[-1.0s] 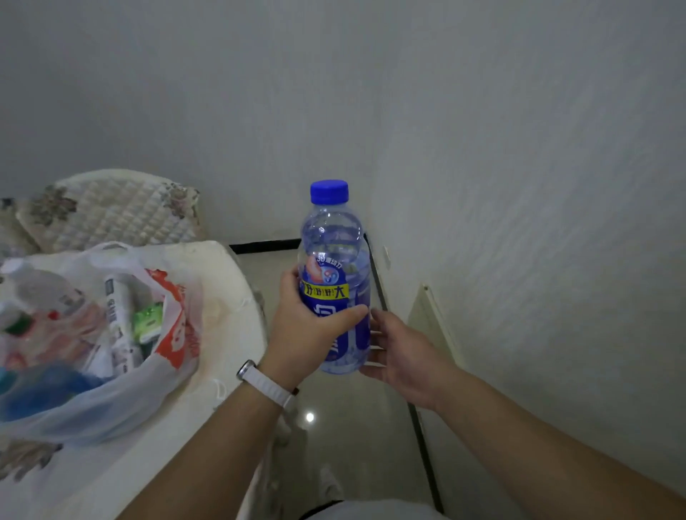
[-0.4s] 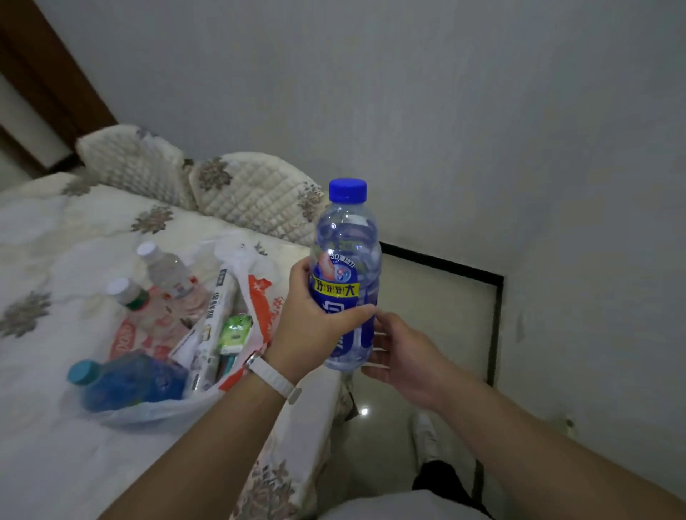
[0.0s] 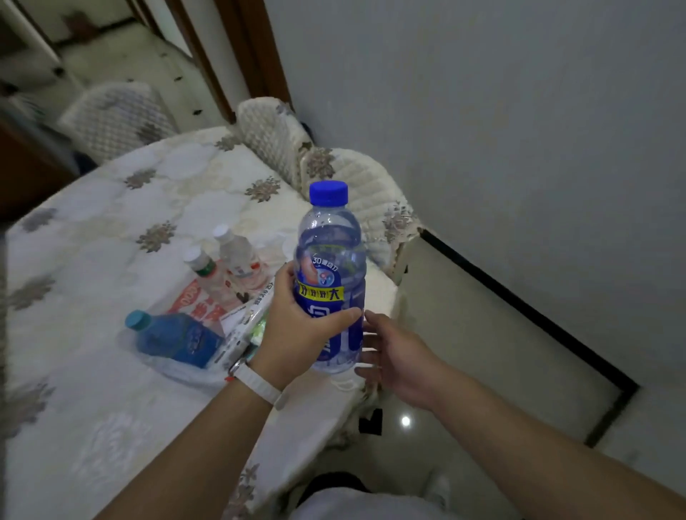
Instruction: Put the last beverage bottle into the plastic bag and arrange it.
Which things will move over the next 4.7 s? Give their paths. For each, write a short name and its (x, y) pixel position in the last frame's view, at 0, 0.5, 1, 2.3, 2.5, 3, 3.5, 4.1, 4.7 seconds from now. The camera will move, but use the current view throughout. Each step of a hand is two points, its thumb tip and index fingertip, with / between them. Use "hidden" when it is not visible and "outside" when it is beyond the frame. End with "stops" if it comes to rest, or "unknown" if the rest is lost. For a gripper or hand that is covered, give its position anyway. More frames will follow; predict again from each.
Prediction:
clear drink bottle with dark blue cap and label: (330, 281) (233, 289) (250, 284) (285, 307) (285, 306) (269, 321) stops
white plastic shopping bag with red print: (220, 327) (220, 327) (220, 327) (255, 295) (256, 281) (251, 294) (233, 317) (185, 327) (213, 331)
left hand: (354, 316)/(318, 269) (252, 294)/(207, 272) (255, 300)/(224, 270) (296, 298)/(269, 275) (288, 294)/(272, 271) (233, 318)/(216, 318) (150, 375)/(154, 388) (131, 373)/(126, 361) (173, 398)/(161, 406)
right hand: (364, 313)/(347, 331) (284, 287)/(283, 304) (288, 252)/(307, 239) (326, 255)/(328, 248) (303, 225)/(308, 222) (283, 235)/(284, 240) (236, 247)/(254, 261) (185, 264)/(208, 271) (208, 270)/(221, 281)

